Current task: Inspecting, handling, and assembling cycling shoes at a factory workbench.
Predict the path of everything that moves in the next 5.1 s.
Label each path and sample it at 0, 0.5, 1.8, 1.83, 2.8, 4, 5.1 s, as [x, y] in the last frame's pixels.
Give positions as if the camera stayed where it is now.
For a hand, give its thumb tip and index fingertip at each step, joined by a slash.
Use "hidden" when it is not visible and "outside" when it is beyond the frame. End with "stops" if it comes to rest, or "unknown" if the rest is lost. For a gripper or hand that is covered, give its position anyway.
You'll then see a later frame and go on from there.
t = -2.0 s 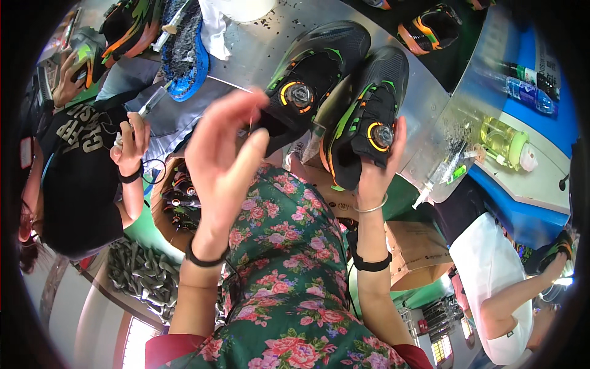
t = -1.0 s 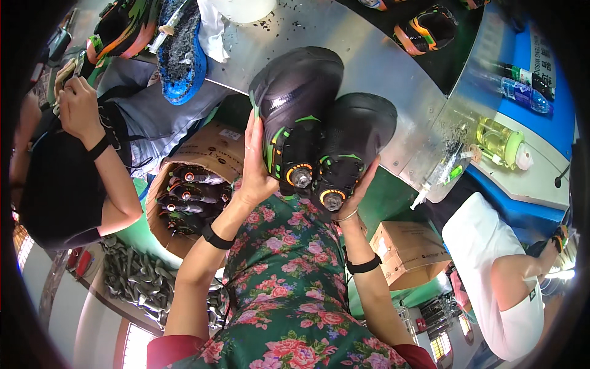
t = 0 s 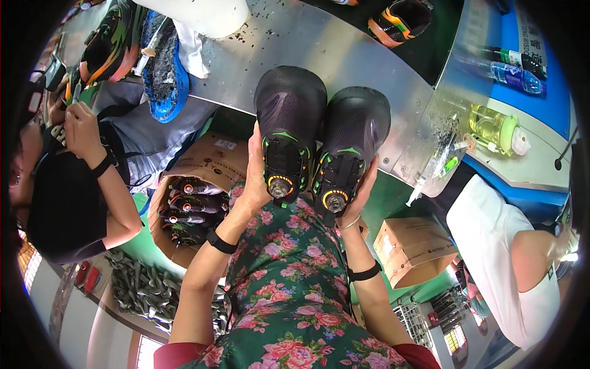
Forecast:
black cycling shoe with dial: [289, 131] [290, 136] [299, 125] [299, 123] [311, 97] [307, 94] [300, 92]
black cycling shoe with dial: [350, 149] [351, 151] [356, 148] [356, 145] [357, 119] [351, 117] [347, 117]
left hand: [292, 170]/[255, 124] [292, 171]/[256, 123] [297, 165]/[260, 111] [298, 165]/[262, 110] [308, 126]/[293, 67] [294, 125]/[291, 66] [288, 120]/[285, 65]
right hand: [356, 175]/[376, 153] [360, 178]/[375, 155] [364, 170]/[379, 151] [366, 168]/[379, 149] [344, 153]/[383, 124] [347, 141]/[363, 103] [346, 137]/[361, 105]

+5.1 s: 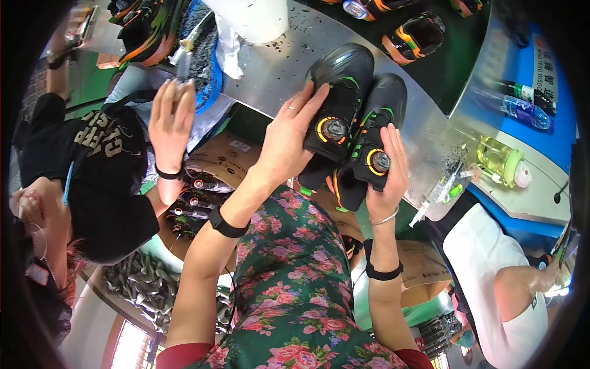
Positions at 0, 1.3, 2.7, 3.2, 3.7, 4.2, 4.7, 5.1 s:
black cycling shoe with dial: [335, 111] [344, 109] [355, 115] [357, 115] [356, 115] stops
black cycling shoe with dial: [373, 138] [388, 141] [397, 158] [400, 158] [397, 156] [394, 149] stops
left hand: [320, 134]/[326, 84] [343, 137]/[337, 88] [351, 150]/[345, 96] [352, 149]/[345, 97] [350, 153]/[347, 99] [342, 159]/[345, 94] stops
right hand: [370, 156]/[386, 129] [385, 174]/[403, 133] [401, 171]/[411, 140] [402, 175]/[413, 143] [399, 174]/[410, 141] [394, 165]/[408, 137] [394, 166]/[409, 132] [391, 169]/[409, 135]

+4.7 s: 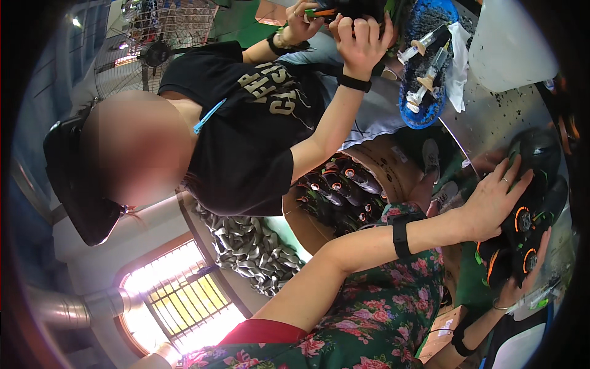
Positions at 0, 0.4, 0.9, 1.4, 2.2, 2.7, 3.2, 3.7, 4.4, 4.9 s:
black cycling shoe with dial: [525, 192] [523, 191] [526, 190] [520, 194] [518, 191] [517, 185] [517, 179] [516, 178] [515, 182] [520, 155]
black cycling shoe with dial: [533, 242] [532, 242] [534, 238] [533, 229] [532, 223] [533, 220] [533, 218] [533, 220] [523, 235] [525, 235]
left hand: [492, 227]/[526, 170] [493, 226]/[526, 171] [502, 219]/[526, 171] [502, 219]/[519, 172] [488, 264]/[508, 249] [485, 260]/[496, 250] [486, 249]/[489, 245] [485, 251]/[493, 246] [482, 251]/[493, 244] [481, 254]/[494, 241]
right hand: [527, 259]/[548, 233] [524, 260]/[547, 235] [529, 255]/[546, 235] [520, 260]/[545, 232] [522, 251]/[544, 227] [520, 256]/[544, 230] [519, 256]/[543, 229] [519, 249]/[543, 234] stops

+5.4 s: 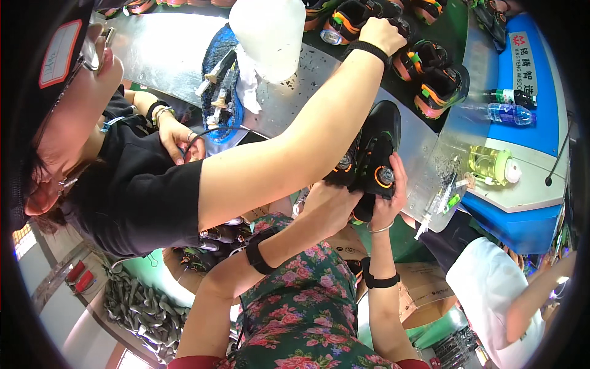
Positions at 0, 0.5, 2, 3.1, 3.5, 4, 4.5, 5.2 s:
black cycling shoe with dial: [346, 157] [337, 155] [144, 34] [144, 51] hidden hidden hidden hidden
black cycling shoe with dial: [378, 155] [374, 160] [181, 40] [176, 55] hidden hidden hidden hidden
pair of black cycling shoes: [433, 78] [433, 78] [433, 67] [422, 72] stops
black cycling shoe with dial: hidden hidden hidden hidden hidden [193, 243] [193, 243] [225, 198]
black cycling shoe with dial: hidden hidden hidden hidden hidden [204, 232] [204, 232] [229, 213]
left hand: [349, 211]/[356, 194] [340, 218]/[346, 203] [158, 85]/[154, 72] [269, 236]/[271, 219] [264, 245]/[262, 239] [273, 264]/[269, 258] [232, 235]/[225, 227] [219, 200]/[207, 191]
right hand: [378, 180]/[393, 157] [426, 151]/[435, 123] [414, 90]/[410, 73] [402, 125]/[409, 101] [336, 158]/[332, 142] [339, 150]/[335, 136] [350, 144]/[343, 132] [352, 149]/[347, 135]

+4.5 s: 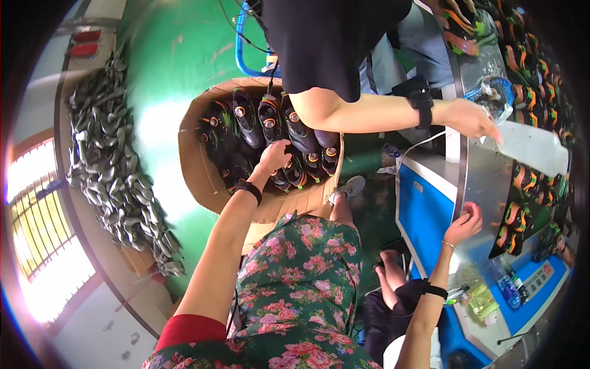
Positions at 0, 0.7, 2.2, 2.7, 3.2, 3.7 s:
black cycling shoe with dial: [245, 117] [305, 119] [421, 179] [516, 212] [513, 211] [506, 205]
black cycling shoe with dial: [271, 120] [298, 134] [428, 229] [521, 244] [510, 241] [514, 239]
left hand: [289, 156]/[289, 142] [304, 116]/[300, 97] [404, 180]/[402, 196] [501, 230]/[497, 223] [499, 227]/[510, 225] [485, 222]/[498, 225]
right hand: [470, 213]/[475, 204] [471, 219]/[477, 209] [467, 220]/[475, 215] [478, 251]/[490, 244] [476, 251]/[492, 246] [486, 246]/[493, 240]

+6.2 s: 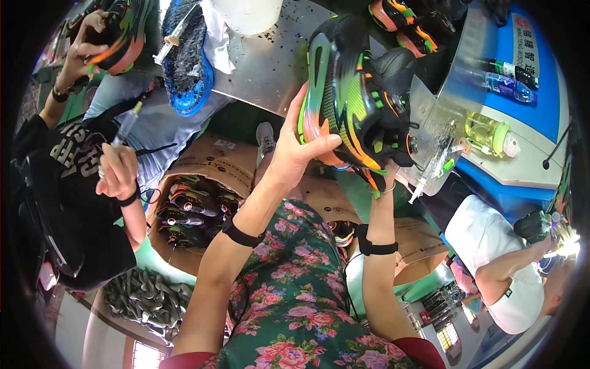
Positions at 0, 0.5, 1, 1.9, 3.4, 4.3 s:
black cycling shoe with dial: [343, 101] [359, 120] [362, 129] [331, 91] [334, 96] [332, 97]
black cycling shoe with dial: [392, 106] [404, 112] [407, 115] [392, 120] [404, 117] [388, 118]
left hand: [337, 137]/[312, 86] [363, 181]/[323, 103] [367, 189]/[326, 110] [315, 109]/[301, 77] [301, 101]/[301, 89] [298, 107]/[298, 91]
right hand: [380, 145]/[376, 130] [375, 154]/[374, 138] [371, 153]/[369, 137] [388, 149]/[379, 139] [393, 155]/[399, 143] [384, 147]/[411, 137]

